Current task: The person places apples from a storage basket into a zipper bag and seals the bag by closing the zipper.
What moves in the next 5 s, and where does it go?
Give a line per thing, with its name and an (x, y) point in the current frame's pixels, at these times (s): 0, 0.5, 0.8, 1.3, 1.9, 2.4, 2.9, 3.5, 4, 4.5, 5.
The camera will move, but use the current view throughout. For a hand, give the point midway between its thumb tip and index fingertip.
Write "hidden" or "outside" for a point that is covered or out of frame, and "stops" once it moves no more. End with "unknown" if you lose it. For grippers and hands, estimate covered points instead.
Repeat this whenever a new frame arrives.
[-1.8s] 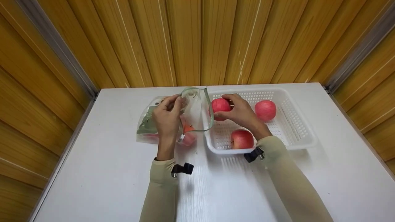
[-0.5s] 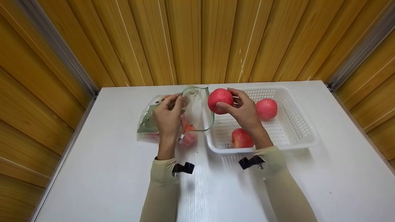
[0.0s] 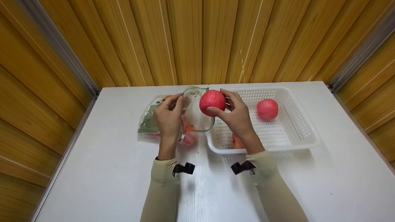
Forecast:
red apple: (212, 103) (207, 107) (204, 111) (203, 112) (194, 117) stops
red apple with yellow patch: (240, 141) (240, 141) (240, 141) (240, 141) (240, 141) (240, 141) (240, 141) (243, 137) (243, 134) (241, 128) (237, 121)
right hand: (218, 101) (209, 107) (206, 110) (207, 112) (213, 113) (231, 118) (237, 130) (242, 137) (242, 135) (241, 129) (238, 122)

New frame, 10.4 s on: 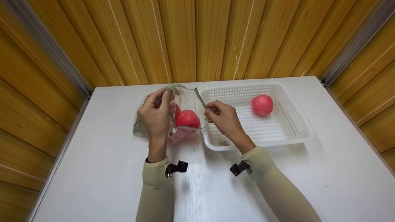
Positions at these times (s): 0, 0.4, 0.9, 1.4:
red apple: (176, 135) (173, 134) (168, 132) (172, 131)
red apple: (188, 121) (184, 117) (180, 110) (187, 111)
red apple with yellow patch: (176, 112) (172, 110) (167, 105) (174, 107)
left hand: (172, 91) (167, 92) (149, 91) (163, 92)
right hand: (208, 112) (207, 104) (203, 85) (212, 90)

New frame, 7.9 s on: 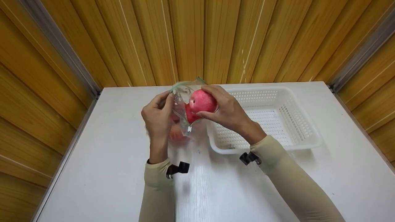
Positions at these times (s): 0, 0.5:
pinkish-red apple: (203, 102) (198, 113)

